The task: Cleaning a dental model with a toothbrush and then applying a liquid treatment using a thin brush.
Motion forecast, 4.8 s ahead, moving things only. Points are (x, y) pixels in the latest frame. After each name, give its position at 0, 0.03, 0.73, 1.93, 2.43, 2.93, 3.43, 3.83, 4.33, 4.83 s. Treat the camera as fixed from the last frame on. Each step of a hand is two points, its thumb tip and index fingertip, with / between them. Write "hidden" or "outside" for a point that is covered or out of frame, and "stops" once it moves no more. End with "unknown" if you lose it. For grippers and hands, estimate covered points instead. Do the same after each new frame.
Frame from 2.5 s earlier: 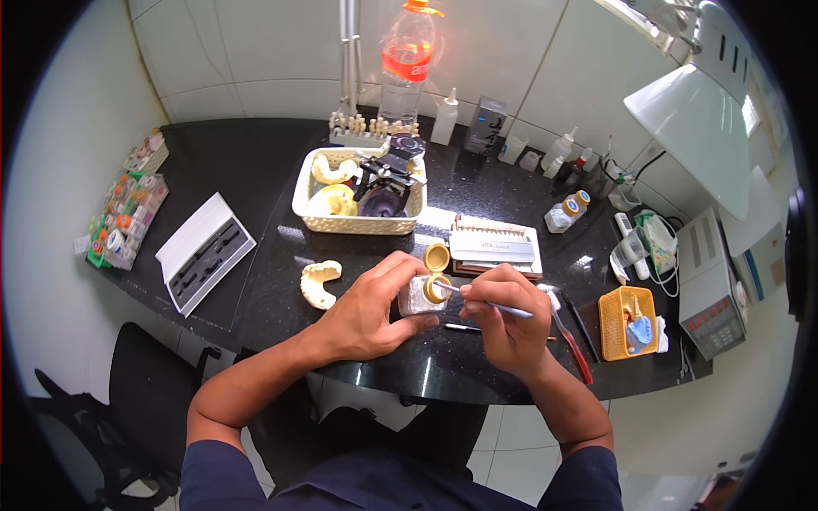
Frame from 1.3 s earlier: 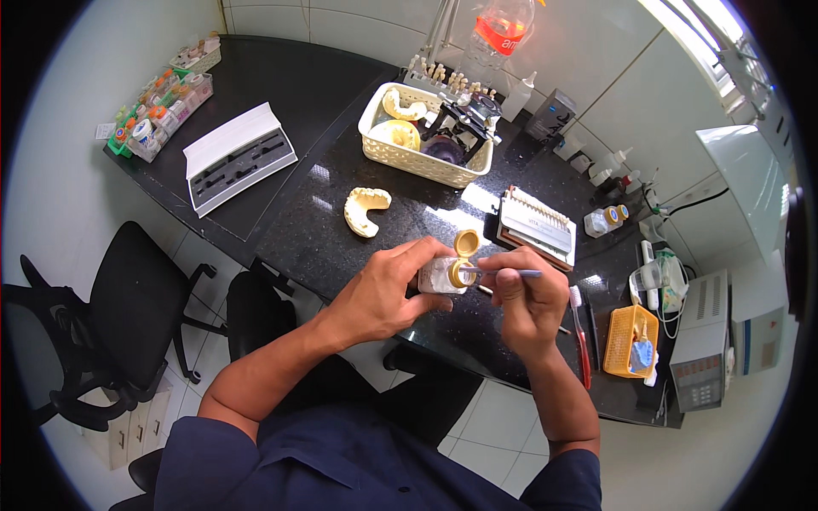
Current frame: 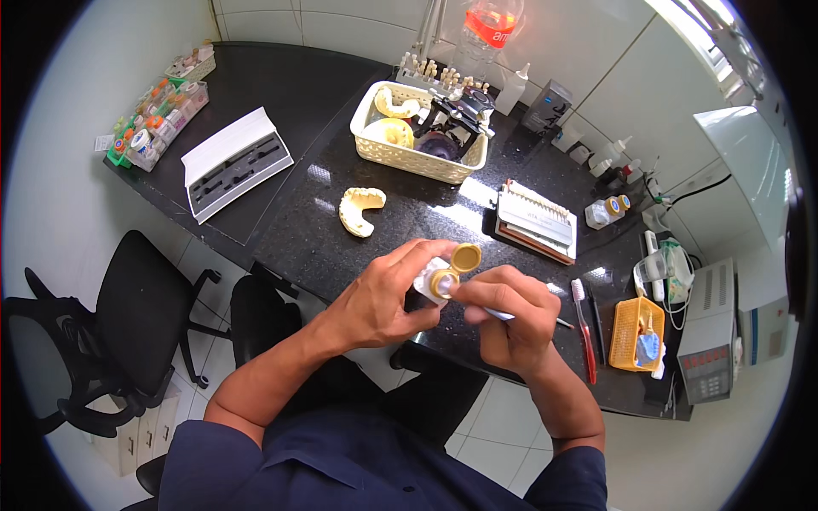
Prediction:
thin lavender spatula tool: (483, 307) (480, 306) (489, 301) (477, 295) (473, 301) (477, 311) (481, 316) (475, 299) (465, 307) (469, 320)
left hand: (436, 308)/(450, 251) (436, 307)/(450, 250) (448, 307)/(439, 257) (429, 305)/(450, 255) (441, 309)/(422, 262) (433, 306)/(439, 249) (439, 302)/(449, 246) (424, 293)/(449, 246) (438, 308)/(436, 255) (438, 306)/(443, 256)
right hand: (463, 298)/(460, 293) (460, 302)/(458, 298) (463, 303)/(471, 290) (452, 299)/(460, 286) (446, 303)/(451, 291) (451, 316)/(457, 297) (453, 306)/(461, 290) (449, 298)/(457, 284) (441, 307)/(451, 290) (443, 323)/(446, 300)

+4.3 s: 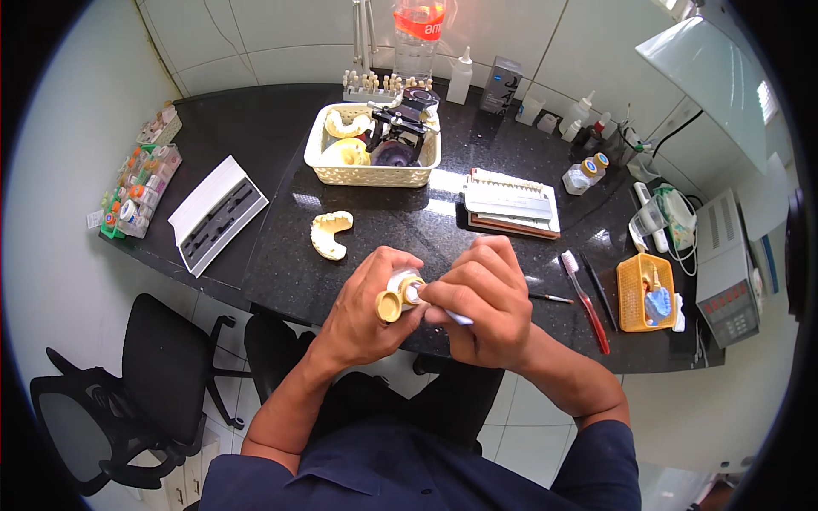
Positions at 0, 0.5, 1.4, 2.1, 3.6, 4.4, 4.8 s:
thin lavender spatula tool: (444, 308) (448, 320) (453, 311) (461, 292) (461, 275) (470, 254) (471, 262)
right hand: (421, 313)/(425, 295) (422, 328)/(423, 305) (422, 314)/(429, 298) (443, 300)/(438, 293) (440, 275)/(447, 275) (471, 244)/(459, 241) (479, 257)/(457, 243)

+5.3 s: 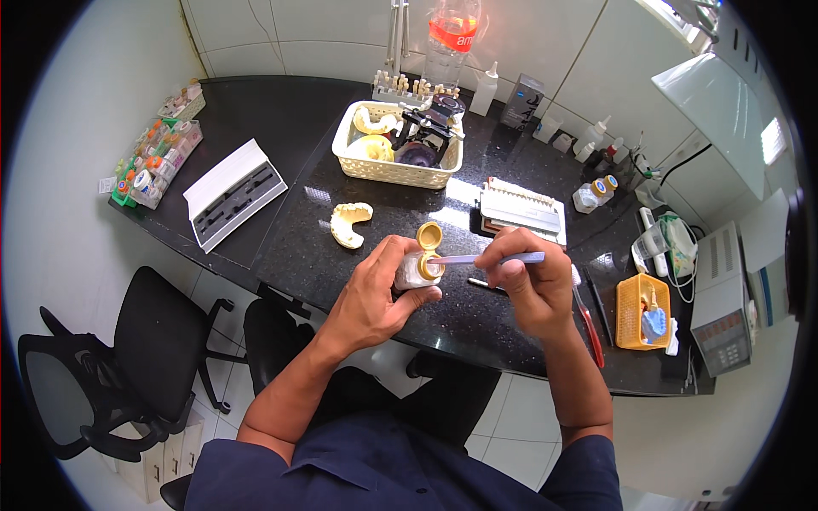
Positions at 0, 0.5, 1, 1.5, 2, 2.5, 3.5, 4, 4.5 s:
small powder bottle with gold flip cap: (419, 270) (418, 271) (417, 271) (414, 268) (405, 262) (402, 256) (531, 161) (542, 164) (555, 167)
small powder bottle with blue-labelled gold flip cap: (587, 197) (587, 197) (587, 197) (587, 197) (587, 197) (587, 197) (587, 197) (585, 197) (384, 255)
thin lavender spatula tool: (487, 259) (490, 264) (492, 258) (491, 259) (486, 264) (490, 292) (524, 329) (540, 333) (556, 327)
left hand: (440, 293)/(420, 250) (440, 292)/(422, 251) (439, 292)/(422, 243) (434, 288)/(417, 225) (421, 278)/(406, 218) (415, 272)/(402, 218) (541, 170)/(540, 144) (579, 204)/(584, 187) (361, 218)/(387, 198)
right hand: (499, 261)/(480, 263) (497, 262)/(480, 270) (505, 253)/(484, 258) (497, 255)/(481, 257) (491, 270)/(480, 264) (501, 314)/(485, 297) (524, 349)/(529, 325) (549, 341)/(538, 326) (588, 336)/(560, 319)

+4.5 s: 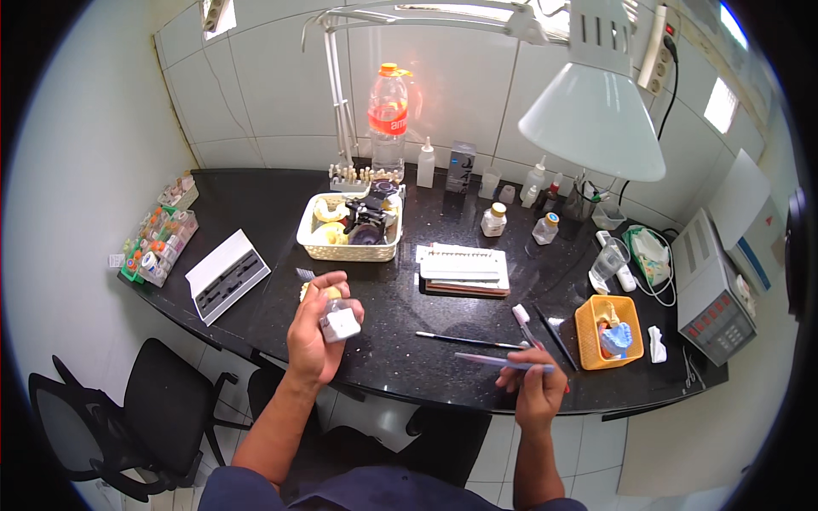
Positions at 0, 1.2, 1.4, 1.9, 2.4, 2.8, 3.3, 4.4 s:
small powder bottle with blue-labelled gold flip cap: (337, 319) (357, 318) (373, 326) (387, 333) (388, 332) (390, 328) (391, 327) (392, 322)
thin lavender spatula tool: (505, 363) (453, 296) (457, 315) (414, 344) (418, 339) (420, 339) (428, 326) (437, 309)
left hand: (319, 293)/(341, 274) (380, 331)/(360, 281) (398, 350)/(376, 288) (404, 353)/(391, 303) (404, 355)/(398, 317) (399, 347)/(397, 310) (403, 349)/(401, 305) (399, 344)/(397, 308)
right hand: (537, 365)/(510, 355) (477, 308)/(458, 290) (480, 326)/(462, 303) (398, 359)/(399, 336) (413, 339)/(402, 333) (414, 330)/(405, 329) (417, 327)/(413, 325) (432, 305)/(424, 305)

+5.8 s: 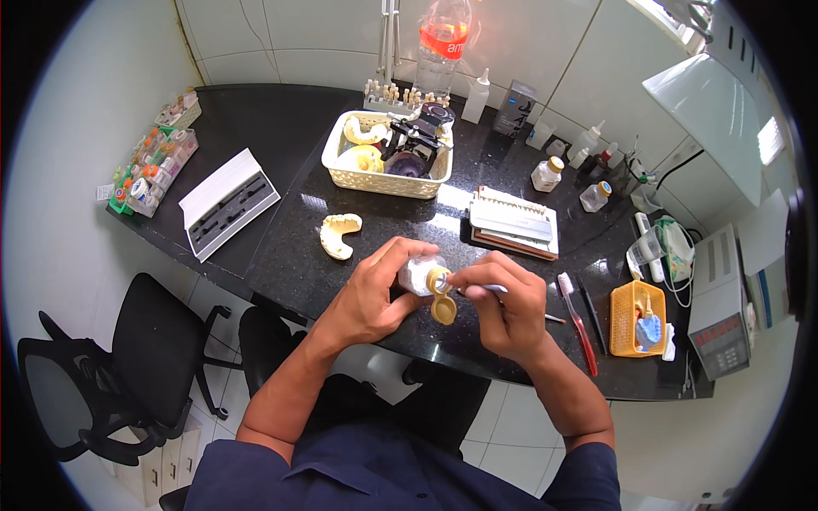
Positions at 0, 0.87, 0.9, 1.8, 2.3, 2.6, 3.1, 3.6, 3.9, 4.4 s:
thin lavender spatula tool: (477, 287) (469, 298) (468, 296) (476, 301) (480, 288) (477, 296) (482, 293) (474, 304) (481, 295) (475, 305)
left hand: (426, 291)/(434, 249) (433, 304)/(423, 248) (435, 305)/(419, 248) (437, 301)/(421, 255) (430, 303)/(435, 255) (434, 305)/(411, 255) (428, 302)/(432, 253) (438, 309)/(420, 255) (431, 301)/(423, 258) (419, 300)/(442, 262)

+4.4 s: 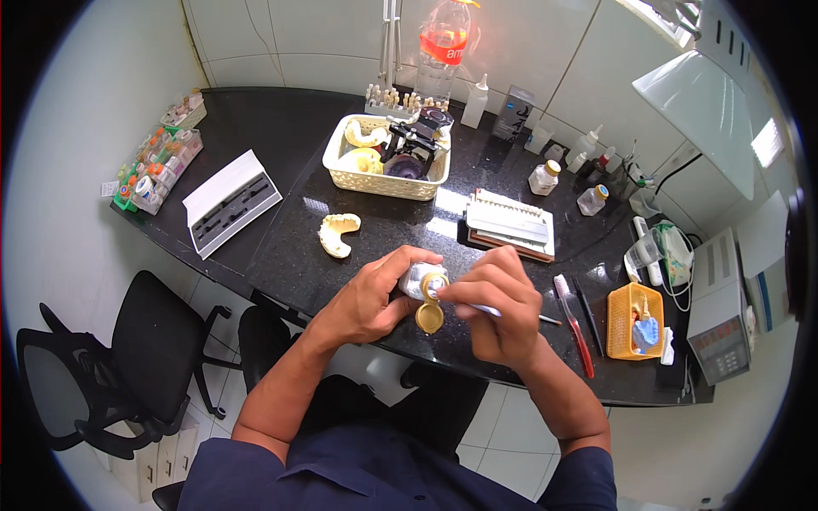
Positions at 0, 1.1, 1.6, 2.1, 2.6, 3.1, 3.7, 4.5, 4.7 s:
thin lavender spatula tool: (469, 303) (469, 295) (457, 309) (464, 314) (484, 294) (477, 307) (473, 308) (471, 303) (463, 307)
left hand: (415, 299)/(438, 262) (434, 307)/(437, 263) (433, 306)/(422, 259) (431, 312)/(425, 267) (428, 314)/(424, 267) (427, 306)/(436, 257) (431, 317)/(416, 265) (435, 316)/(416, 263) (432, 311)/(430, 256)

